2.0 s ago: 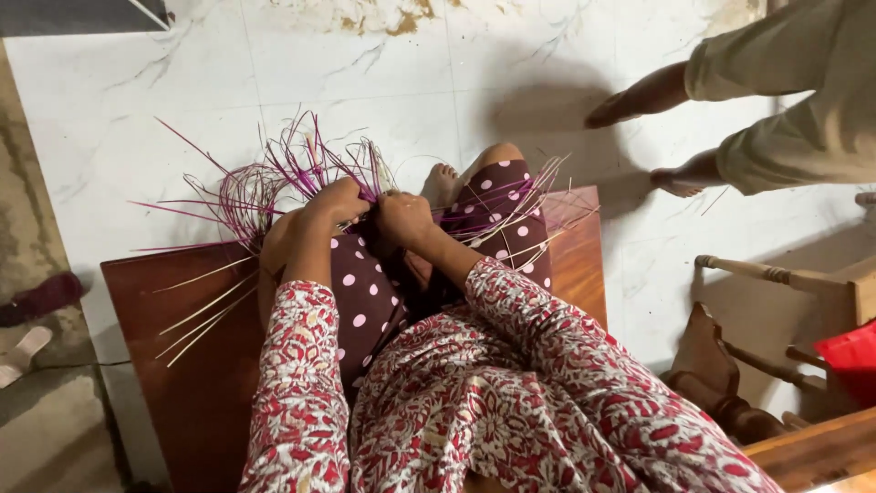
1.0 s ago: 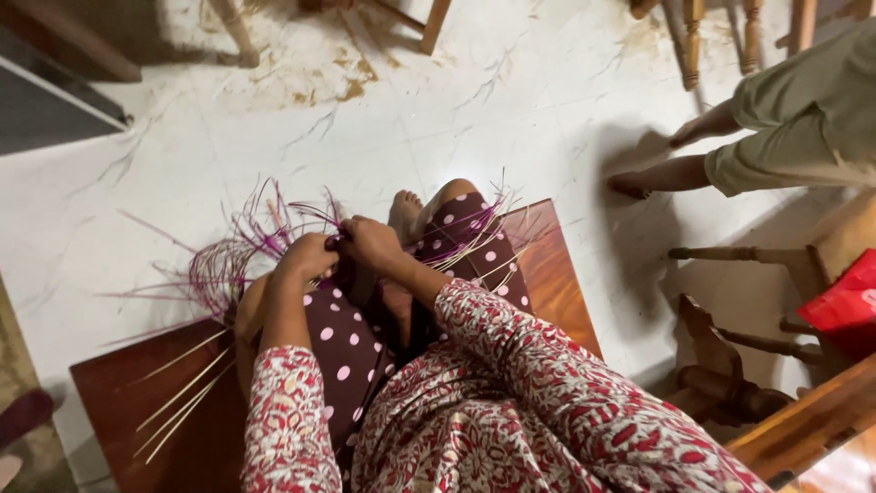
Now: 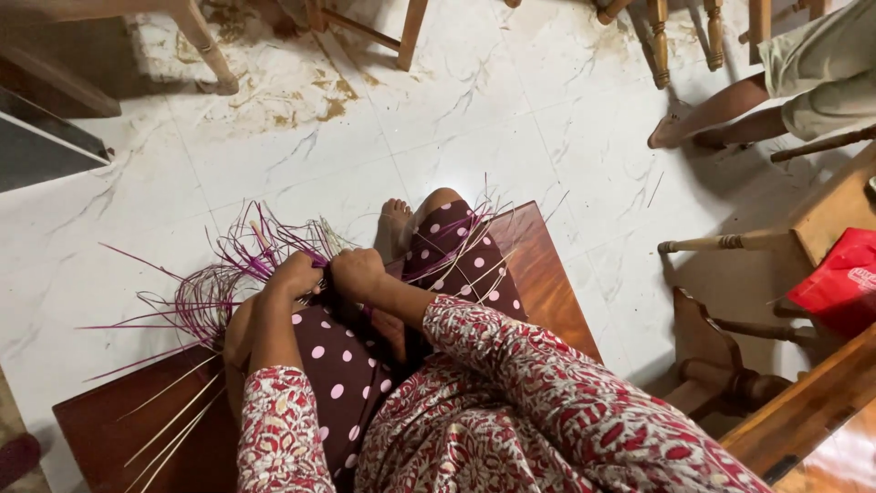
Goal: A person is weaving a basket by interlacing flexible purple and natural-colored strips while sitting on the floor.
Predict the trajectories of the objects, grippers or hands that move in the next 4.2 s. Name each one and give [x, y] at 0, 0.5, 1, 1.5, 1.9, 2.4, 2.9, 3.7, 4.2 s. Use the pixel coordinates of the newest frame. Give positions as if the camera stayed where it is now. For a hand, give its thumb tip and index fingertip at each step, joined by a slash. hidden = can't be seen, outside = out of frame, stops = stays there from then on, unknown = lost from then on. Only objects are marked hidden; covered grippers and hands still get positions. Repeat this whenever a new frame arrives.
left hand: [318, 277]/[321, 284] [320, 278]/[321, 287] [324, 275]/[323, 284] [322, 276]/[324, 277] [319, 273]/[324, 272] [330, 271]/[334, 277] stops
right hand: [339, 274]/[342, 272] [337, 277]/[344, 276] [339, 272]/[344, 272] [325, 256]/[334, 253] [325, 282]/[346, 276] [337, 259]/[346, 251] [344, 273]/[349, 265] [339, 264]/[344, 254] [347, 269]/[361, 267]

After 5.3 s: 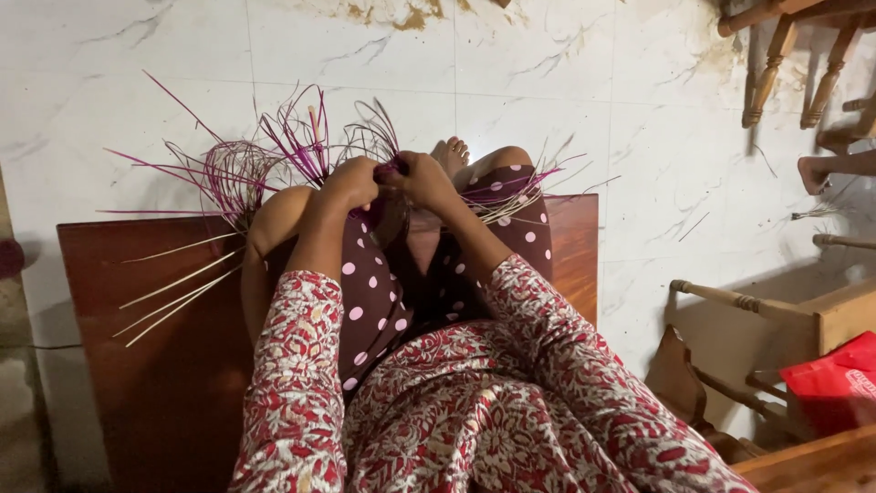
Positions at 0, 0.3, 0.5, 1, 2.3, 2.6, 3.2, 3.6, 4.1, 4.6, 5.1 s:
right hand: [384, 179]/[391, 177] [384, 199]/[391, 195] [388, 204]/[396, 193] [385, 184]/[397, 180] [387, 194]/[393, 189] [385, 184]/[409, 181] [400, 190]/[409, 188] [410, 183]/[412, 173] [413, 195]/[415, 182] [393, 198]/[407, 205] [396, 183]/[399, 173]

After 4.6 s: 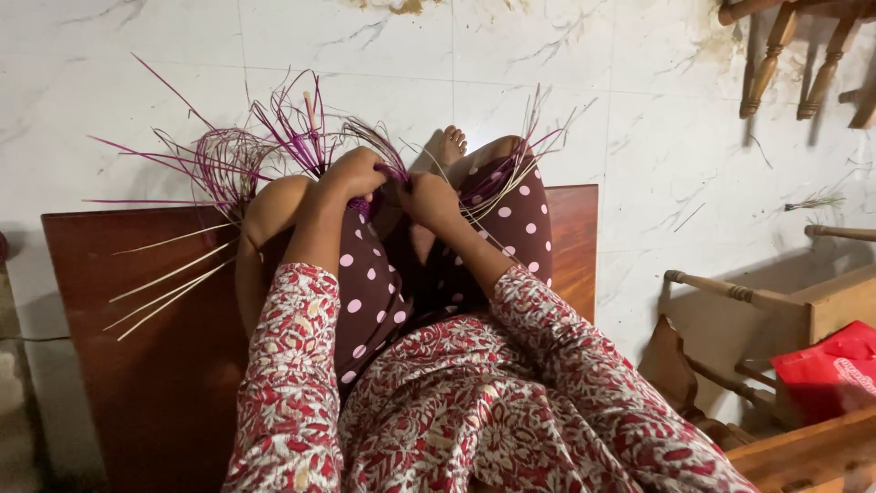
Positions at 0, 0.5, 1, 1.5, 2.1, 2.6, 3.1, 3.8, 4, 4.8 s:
left hand: [380, 181]/[383, 182] [381, 177]/[383, 182] [391, 180]/[383, 188] [384, 177]/[388, 184] [389, 169]/[385, 180] [384, 176]/[386, 181] [387, 173]/[388, 179] [388, 180]/[399, 157] stops
right hand: [391, 188]/[404, 196] [393, 173]/[396, 162] [409, 173]/[401, 160] [401, 171]/[405, 166] [396, 167]/[399, 154] [401, 191]/[406, 188] [402, 163]/[407, 156] [406, 174]/[413, 176] [404, 194]/[412, 194] [403, 175]/[409, 174]

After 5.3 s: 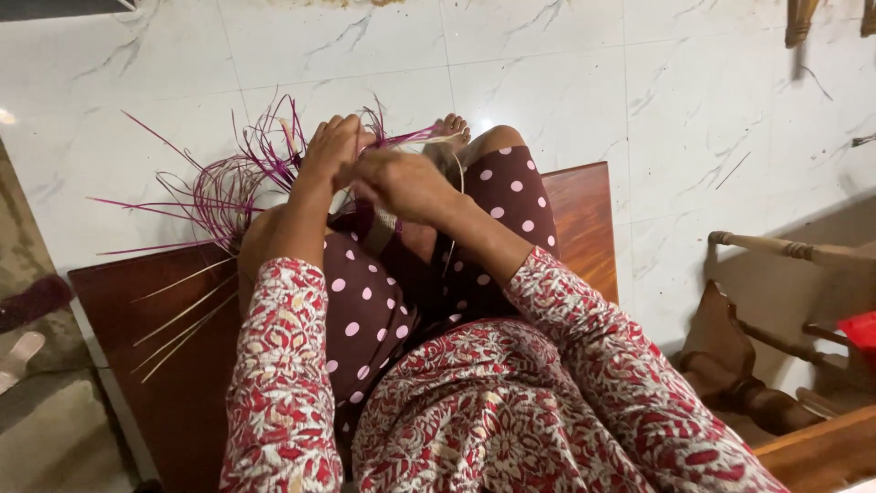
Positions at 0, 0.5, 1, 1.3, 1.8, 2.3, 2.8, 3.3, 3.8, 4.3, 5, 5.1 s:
partly woven basket of purple and natural strips: [370, 216] [361, 191] [366, 211] [370, 211] [370, 213] [375, 220] [374, 212] [373, 211] [369, 212] [385, 216] [371, 213] [372, 216]
left hand: [368, 159]/[364, 154] [367, 154]/[361, 159] [331, 109]/[330, 115] [283, 65]/[285, 71] [321, 97]/[317, 92] [376, 158]/[383, 161] [393, 181]/[387, 178] [377, 165]/[370, 173] [366, 178]/[364, 165] [394, 192]/[396, 199] [360, 190]/[348, 173] [363, 190]/[357, 182]
right hand: [348, 191]/[349, 183] [352, 244]/[345, 228] [424, 260]/[422, 228] [474, 306]/[476, 293] [519, 331]/[517, 319] [428, 188]/[422, 187] [400, 185]/[392, 188] [391, 180]/[386, 183] [383, 170]/[381, 176] [496, 52]/[499, 62] [417, 255]/[403, 263] [406, 212]/[400, 209]

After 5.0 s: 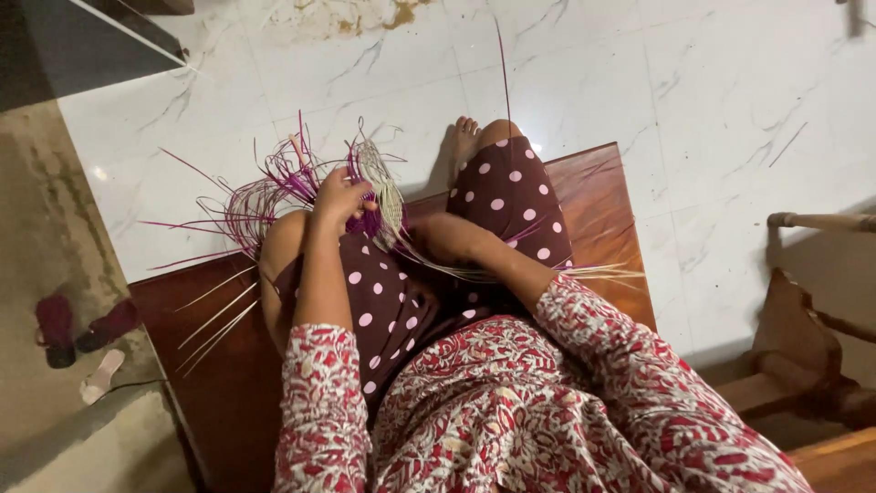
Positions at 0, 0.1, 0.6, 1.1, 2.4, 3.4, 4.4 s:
left hand: [366, 186]/[355, 173] [369, 187]/[365, 181] [385, 186]/[381, 184] [378, 183]/[377, 183] [334, 135]/[332, 134] [369, 187]/[367, 189] [279, 120]/[280, 114]
right hand: [423, 244]/[411, 253] [411, 204]/[406, 202] [401, 198]/[397, 192] stops

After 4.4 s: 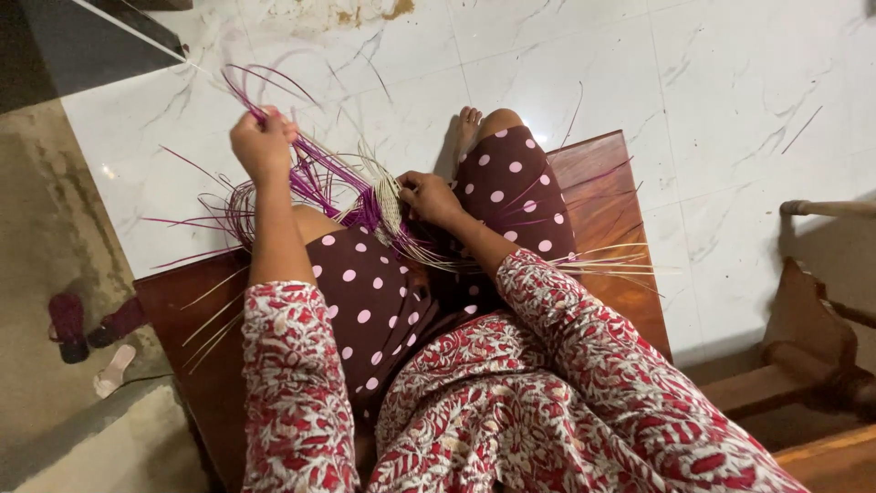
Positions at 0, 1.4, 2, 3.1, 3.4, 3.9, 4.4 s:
left hand: [274, 115]/[275, 109] [382, 189]/[387, 188] [349, 139]/[360, 139] [372, 181]/[367, 180] [372, 185]/[375, 186] [368, 182]/[368, 173] [377, 177]/[371, 173]
right hand: [404, 193]/[398, 188] [386, 167]/[388, 172] [379, 167]/[380, 173] [372, 150]/[365, 157] [389, 166]/[391, 175] [372, 164]/[376, 178] [430, 102]/[427, 106]

